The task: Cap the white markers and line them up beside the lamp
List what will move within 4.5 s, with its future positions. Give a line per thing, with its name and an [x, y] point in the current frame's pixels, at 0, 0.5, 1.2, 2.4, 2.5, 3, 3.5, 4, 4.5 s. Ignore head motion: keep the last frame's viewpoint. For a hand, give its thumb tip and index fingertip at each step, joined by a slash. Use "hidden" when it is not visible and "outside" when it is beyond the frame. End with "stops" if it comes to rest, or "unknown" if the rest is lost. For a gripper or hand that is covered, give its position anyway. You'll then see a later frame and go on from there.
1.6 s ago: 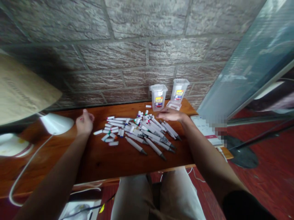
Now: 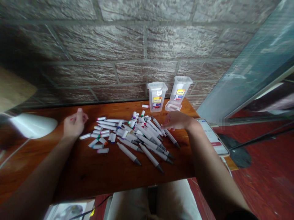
white marker with grey end: [171, 137] [164, 134] hidden hidden hidden hidden hidden hidden hidden
left hand: [81, 111]/[87, 119] [81, 110]/[87, 118] [81, 109]/[87, 118] [97, 119]/[99, 118] [101, 122]/[103, 120] [107, 127]/[110, 124] [109, 129]/[113, 123] stops
right hand: [161, 129]/[167, 129] [160, 125]/[163, 126] [165, 95]/[164, 111] [142, 117]/[149, 124] [142, 117]/[149, 123] [143, 117]/[149, 123] [143, 115]/[150, 122] stops

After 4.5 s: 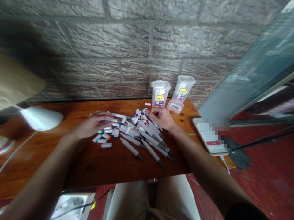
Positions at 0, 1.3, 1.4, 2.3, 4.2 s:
white marker with grey end: [112, 120] [110, 121] [110, 121] [110, 122] [66, 118]
left hand: [112, 124]/[115, 120] [112, 125]/[117, 119] [112, 125]/[117, 120] [113, 125]/[116, 120] [71, 118]/[69, 113]

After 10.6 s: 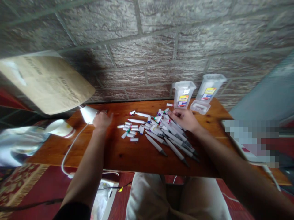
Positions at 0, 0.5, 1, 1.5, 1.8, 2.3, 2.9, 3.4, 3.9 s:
left hand: [112, 113]/[107, 113] [121, 108]/[119, 114] [126, 110]/[124, 115] [137, 117]/[137, 116] [135, 116]/[137, 114] [141, 119]/[142, 118] [138, 118]/[139, 117] [139, 121]/[139, 117] [140, 120]/[140, 118]

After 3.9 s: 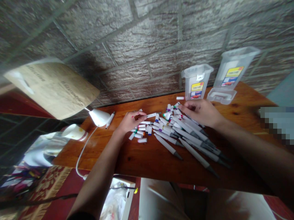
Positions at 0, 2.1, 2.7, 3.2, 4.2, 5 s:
white marker with grey end: [148, 116] [128, 112] [125, 114] [120, 114] hidden [110, 121]
left hand: [147, 118]/[147, 116] [129, 111]/[128, 112] [123, 115]/[122, 114] [120, 115]/[120, 112] unknown

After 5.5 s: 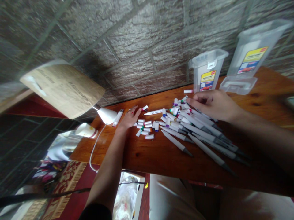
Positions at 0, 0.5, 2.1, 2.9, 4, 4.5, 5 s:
left hand: [140, 109]/[138, 106] [134, 109]/[131, 109] unknown

